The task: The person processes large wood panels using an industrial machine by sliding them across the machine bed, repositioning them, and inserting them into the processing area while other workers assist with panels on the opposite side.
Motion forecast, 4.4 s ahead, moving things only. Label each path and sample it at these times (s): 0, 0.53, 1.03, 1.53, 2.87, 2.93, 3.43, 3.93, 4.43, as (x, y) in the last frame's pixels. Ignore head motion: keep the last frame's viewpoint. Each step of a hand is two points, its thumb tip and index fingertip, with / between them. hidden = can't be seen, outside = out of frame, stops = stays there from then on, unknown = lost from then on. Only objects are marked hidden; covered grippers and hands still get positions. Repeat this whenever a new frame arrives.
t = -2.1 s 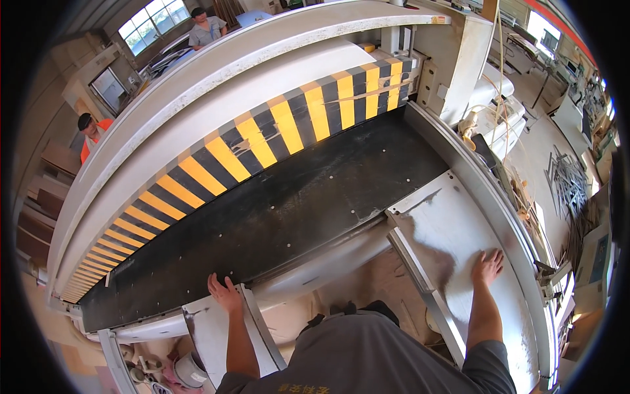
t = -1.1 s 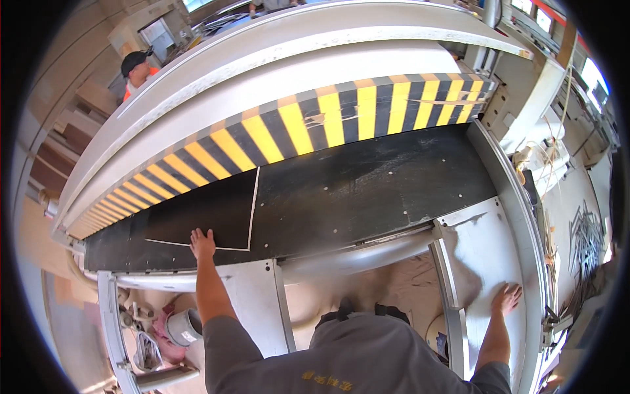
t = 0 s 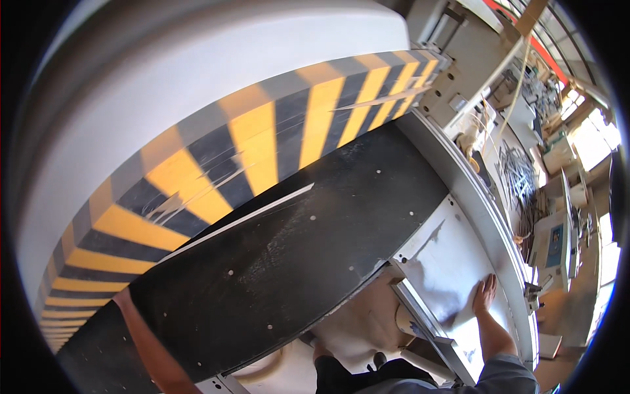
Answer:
black wood panel with pale edges: (228, 217) (349, 157) (349, 159) (326, 154) (304, 151) (304, 150) (311, 159) stops
left hand: (117, 273)/(105, 274) (199, 217)/(179, 229) (225, 223)/(198, 213) (221, 213)/(194, 210) (219, 207)/(188, 212) (222, 211)/(188, 215) (259, 329)/(248, 316) (250, 332)/(239, 322) unknown
right hand: (482, 281)/(491, 274) (473, 284)/(485, 275) (472, 283)/(485, 272) (470, 283)/(483, 273) (467, 278)/(479, 269) stops

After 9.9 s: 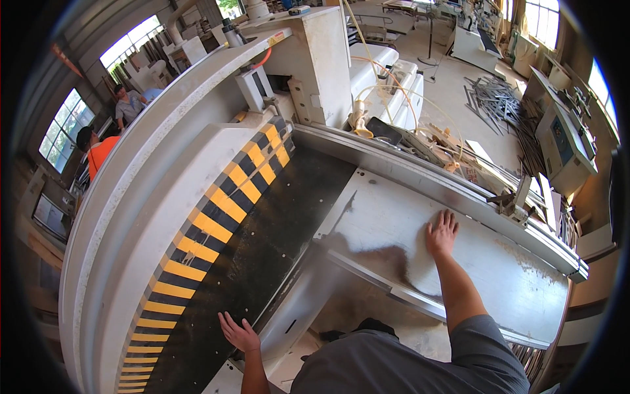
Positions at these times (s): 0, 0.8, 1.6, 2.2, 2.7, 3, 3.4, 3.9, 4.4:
narrow black wood strip: hidden hidden hidden (263, 191) (267, 201) (285, 224) (390, 263) (559, 93) hidden
left hand: (243, 319)/(226, 312) (244, 320)/(235, 311) (262, 260)/(254, 245) (251, 229)/(238, 219) (252, 242)/(237, 234) (278, 278)/(263, 272) (342, 343)/(337, 332) (288, 374)/(271, 374) (287, 386)/(272, 391)

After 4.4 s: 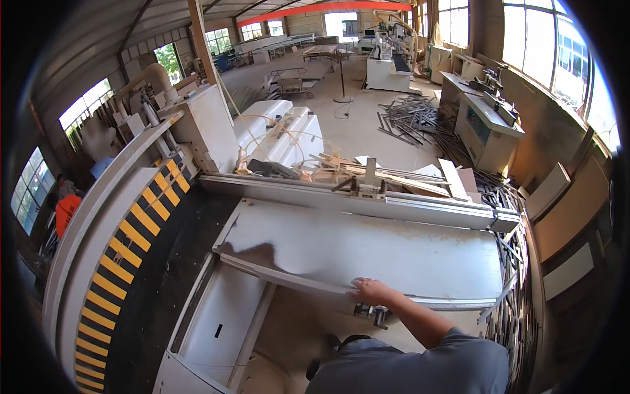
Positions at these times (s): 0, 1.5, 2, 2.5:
right hand: (351, 293)/(355, 283) (415, 381)/(398, 376) outside outside

